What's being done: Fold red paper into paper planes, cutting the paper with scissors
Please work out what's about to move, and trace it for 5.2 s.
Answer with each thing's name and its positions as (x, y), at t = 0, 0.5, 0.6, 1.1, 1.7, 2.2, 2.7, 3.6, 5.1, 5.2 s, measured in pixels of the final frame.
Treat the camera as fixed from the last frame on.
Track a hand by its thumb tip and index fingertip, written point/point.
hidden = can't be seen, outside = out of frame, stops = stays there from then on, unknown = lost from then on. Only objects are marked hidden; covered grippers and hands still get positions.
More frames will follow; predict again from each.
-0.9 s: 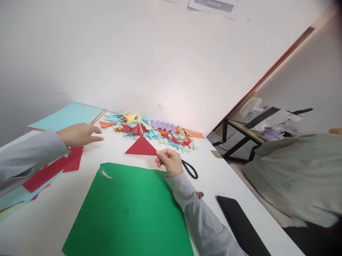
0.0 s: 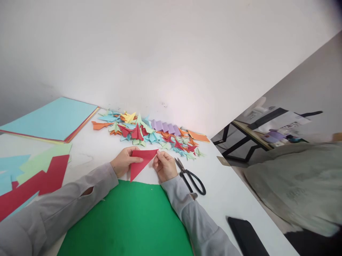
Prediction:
red folding paper: (140, 161) (143, 165) (142, 166) (148, 159) (149, 158) (148, 159) (148, 157) (146, 157) (151, 155) (150, 155)
left hand: (147, 160)/(140, 155) (146, 165)/(140, 161) (146, 165)/(140, 161) (148, 161)/(150, 159) (150, 162)/(150, 159) (152, 170)/(148, 160) (149, 161)/(147, 152) (143, 147)/(147, 148) (148, 158)/(151, 154) (147, 156)/(150, 151)
right hand: (158, 150)/(159, 158) (158, 150)/(156, 156) (162, 148)/(158, 153) (155, 152)/(157, 157) (157, 152)/(157, 156) (150, 159)/(155, 146) (151, 160)/(157, 154) (150, 160)/(154, 153) (165, 150)/(159, 149) (162, 153)/(162, 146)

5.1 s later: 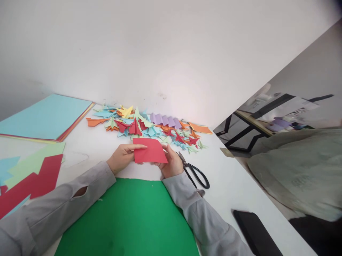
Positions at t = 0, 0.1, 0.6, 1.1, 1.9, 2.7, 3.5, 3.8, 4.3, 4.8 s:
left hand: (146, 154)/(149, 149) (145, 152)/(149, 147) (148, 162)/(150, 152) (149, 160)/(149, 156) (146, 153)/(145, 153) (146, 151)/(142, 149) (146, 148)/(144, 151) stops
right hand: (164, 144)/(158, 144) (161, 148)/(161, 140) (150, 158)/(152, 150) (147, 159)/(150, 156) (149, 155)/(151, 154) (148, 156)/(154, 148) (152, 152)/(154, 154) stops

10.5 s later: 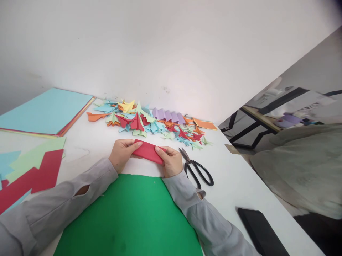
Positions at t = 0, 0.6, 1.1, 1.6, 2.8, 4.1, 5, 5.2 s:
red folding paper: (148, 151) (148, 151) (148, 154) (148, 159) (148, 153) (149, 158) (150, 156) (150, 155)
left hand: (145, 142)/(144, 144) (145, 143)/(144, 144) (145, 144)/(145, 146) (147, 148)/(146, 152) (144, 143)/(144, 145) (146, 148)/(145, 151) (151, 151)/(142, 156) (152, 149)/(136, 155)
right hand: (155, 147)/(156, 149) (156, 147)/(155, 149) (154, 148)/(156, 151) (148, 157)/(149, 154) (151, 152)/(154, 154) (149, 153)/(151, 154) (152, 152)/(154, 155) (153, 151)/(155, 154)

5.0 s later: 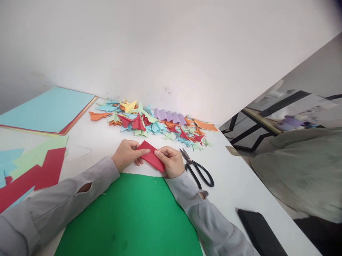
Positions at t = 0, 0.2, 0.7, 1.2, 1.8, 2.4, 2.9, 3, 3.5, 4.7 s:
red folding paper: (151, 156) (152, 155) (149, 155) (149, 153) (149, 151) (151, 150) (152, 148) (153, 147) (155, 148) (150, 151)
left hand: (153, 151)/(143, 156) (153, 149)/(138, 154) (154, 151)/(147, 159) (154, 151)/(145, 162) (154, 154)/(147, 166) (153, 157)/(148, 167) (153, 160)/(150, 166) (153, 162)/(151, 165) (153, 161)/(149, 170) (151, 147)/(146, 159)
right hand: (153, 152)/(155, 155) (154, 151)/(156, 154) (154, 151)/(155, 154) (154, 150)/(155, 153) (155, 148)/(156, 149) (158, 147)/(158, 151) (160, 146)/(159, 150) (160, 146)/(159, 151) (160, 145)/(160, 150) (155, 147)/(156, 151)

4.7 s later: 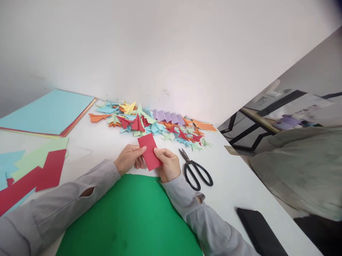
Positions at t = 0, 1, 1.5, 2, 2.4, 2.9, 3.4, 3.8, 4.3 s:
red folding paper: (150, 151) (148, 154) (149, 158) (143, 163) (145, 166) (146, 166) (146, 159) (152, 154) (155, 149)
left hand: (150, 147)/(146, 159) (145, 141)/(140, 150) (148, 145)/(143, 153) (143, 140)/(136, 151) (150, 151)/(143, 159) (150, 154)/(140, 160) (147, 151)/(140, 158) (145, 152)/(143, 161) (140, 143)/(139, 151)
right hand: (154, 148)/(155, 152) (150, 152)/(153, 157) (150, 151)/(151, 155) (145, 155)/(151, 162) (152, 149)/(153, 156) (148, 144)/(152, 149) (144, 144)/(147, 148) (153, 138)/(158, 143) (159, 135)/(162, 140)

